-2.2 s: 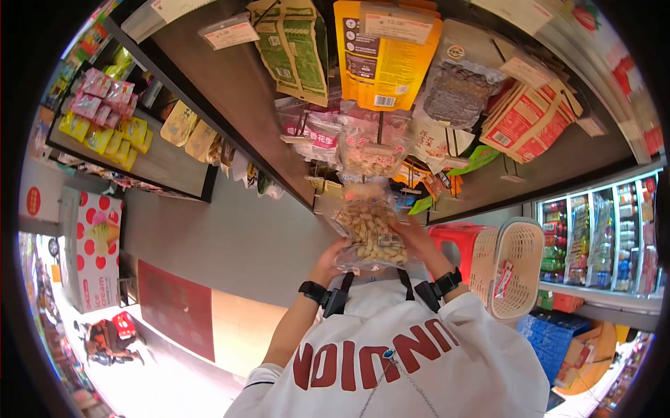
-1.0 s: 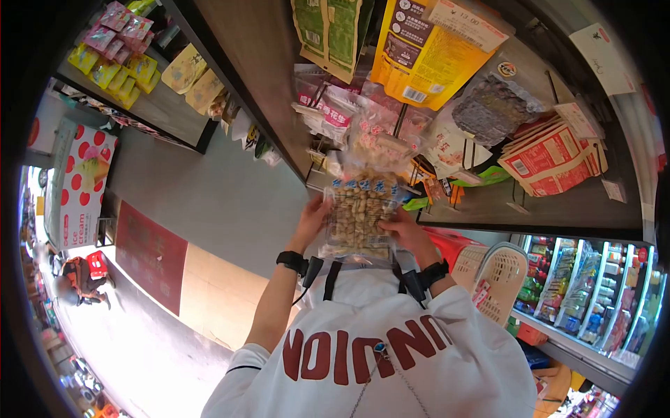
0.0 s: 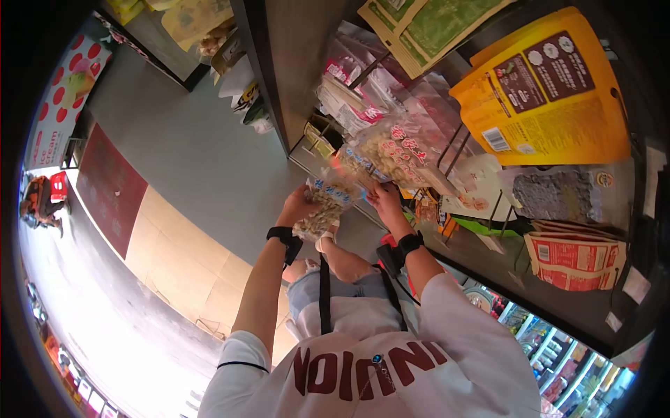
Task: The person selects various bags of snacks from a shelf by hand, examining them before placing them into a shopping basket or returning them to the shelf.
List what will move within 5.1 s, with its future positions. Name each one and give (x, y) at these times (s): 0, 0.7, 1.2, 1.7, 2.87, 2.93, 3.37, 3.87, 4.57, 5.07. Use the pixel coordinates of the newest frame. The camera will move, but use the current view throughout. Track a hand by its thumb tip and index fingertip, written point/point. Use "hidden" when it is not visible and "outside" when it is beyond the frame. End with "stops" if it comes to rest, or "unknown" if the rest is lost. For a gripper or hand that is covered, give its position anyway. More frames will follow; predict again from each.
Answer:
clear bag of peanuts with blue lettering: (327, 207) (341, 204) (350, 176) (347, 165) (352, 166) stops
red-and-white clear snack packet: (435, 326) (435, 326) (435, 326) (435, 326) (435, 326) (435, 326) (435, 326) (435, 326) (440, 319) (487, 342)
left hand: (318, 205)/(310, 188) (337, 198)/(328, 182) (351, 163)/(336, 152) (364, 190)/(362, 160) (301, 262)/(300, 255) (298, 260)/(297, 251) (340, 270)/(342, 261) (414, 312)/(414, 303) (402, 314)/(401, 307) (430, 345)/(436, 322)
right hand: (375, 182)/(376, 185) (377, 181)/(376, 185) (375, 182)/(374, 185) (374, 183)/(373, 184) (388, 277)/(389, 275) (391, 288)/(392, 286) (431, 345)/(429, 342) (421, 328)/(427, 327) (431, 323)/(430, 322) (459, 356)/(471, 348)

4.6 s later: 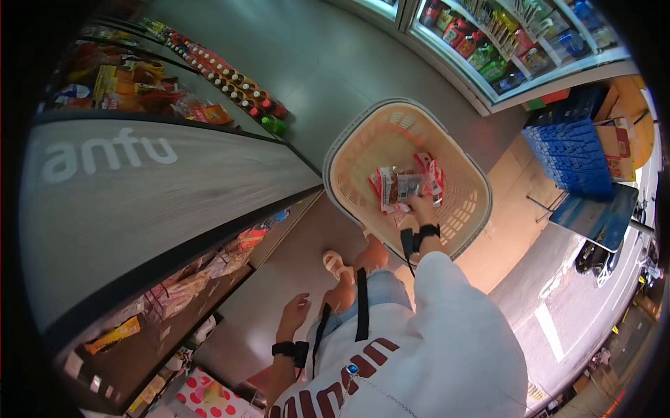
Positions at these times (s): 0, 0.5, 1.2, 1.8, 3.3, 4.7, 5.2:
red-and-white clear snack packet: (404, 187) (295, 277) (232, 362) (234, 337) (223, 310) (210, 287) (210, 287)
left hand: (309, 302)/(308, 295) (288, 344)/(277, 318) (229, 370)/(228, 364) (228, 346)/(227, 344) (214, 318)/(216, 314) (221, 321)/(218, 317) (250, 349)/(248, 343)
right hand: (409, 198)/(411, 195) (324, 320)/(315, 303) (231, 367)/(214, 357) (205, 313)/(202, 298) (196, 315)/(196, 311) (199, 320)/(198, 312) (287, 312)/(286, 308)

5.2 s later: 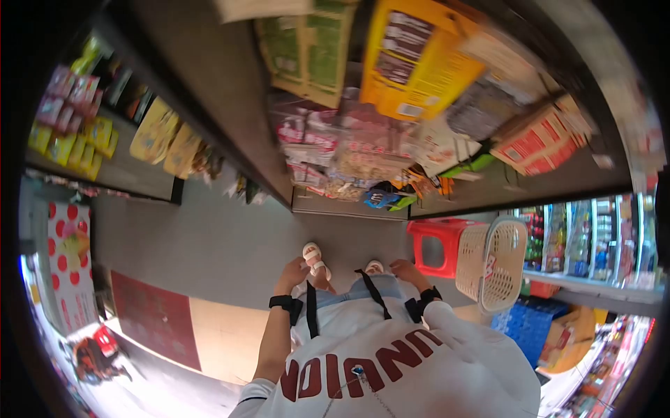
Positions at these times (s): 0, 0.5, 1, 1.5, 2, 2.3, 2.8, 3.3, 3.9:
red-and-white clear snack packet: (486, 268) (486, 268) (486, 268) (486, 268) (471, 266) (493, 260) (537, 263) (447, 249) (329, 254)
left hand: (311, 270)/(306, 262) (394, 279)/(391, 269) (428, 257)/(424, 249) (467, 249)/(465, 245) (453, 257)/(450, 254) (450, 257)/(447, 254) (471, 252)/(464, 240) (432, 258)/(427, 246) (322, 261)/(315, 252)
right hand: (392, 269)/(390, 266) (464, 291)/(461, 287) (485, 295)/(483, 295) (484, 272)/(481, 272) (464, 271)/(463, 271) (486, 271)/(485, 269) (535, 278)/(536, 276) (465, 250)/(458, 243) (377, 216)/(373, 202)

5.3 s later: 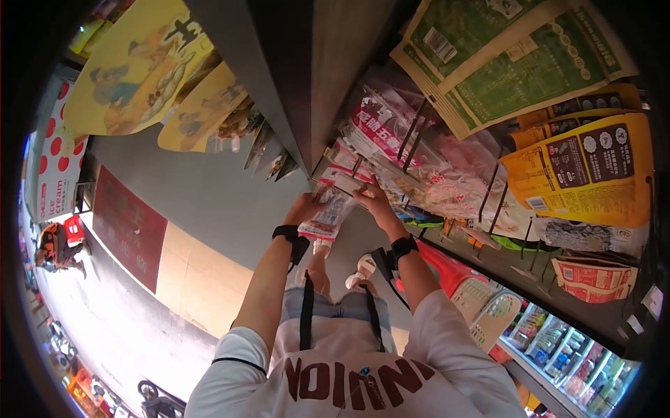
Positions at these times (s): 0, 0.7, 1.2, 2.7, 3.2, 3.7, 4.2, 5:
red-and-white clear snack packet: (331, 205) (334, 200) (340, 186) (356, 175) hidden hidden hidden hidden
red-and-white clear snack packet: (476, 325) (476, 325) (476, 325) (476, 325) (476, 325) (476, 325) (471, 315) (503, 332)
left hand: (325, 207)/(320, 198) (330, 197)/(329, 185) (336, 176)/(335, 172) (337, 186)/(322, 167) (358, 270)/(353, 264) (415, 305)/(410, 298) (403, 318)/(396, 312) (418, 313)/(413, 305)
right hand: (355, 192)/(362, 195) (353, 194)/(360, 195) (355, 193)/(360, 192) (375, 244)/(376, 244) (454, 320)/(451, 316) (481, 334)/(472, 334) (469, 318)/(464, 314) (495, 342)/(494, 341)

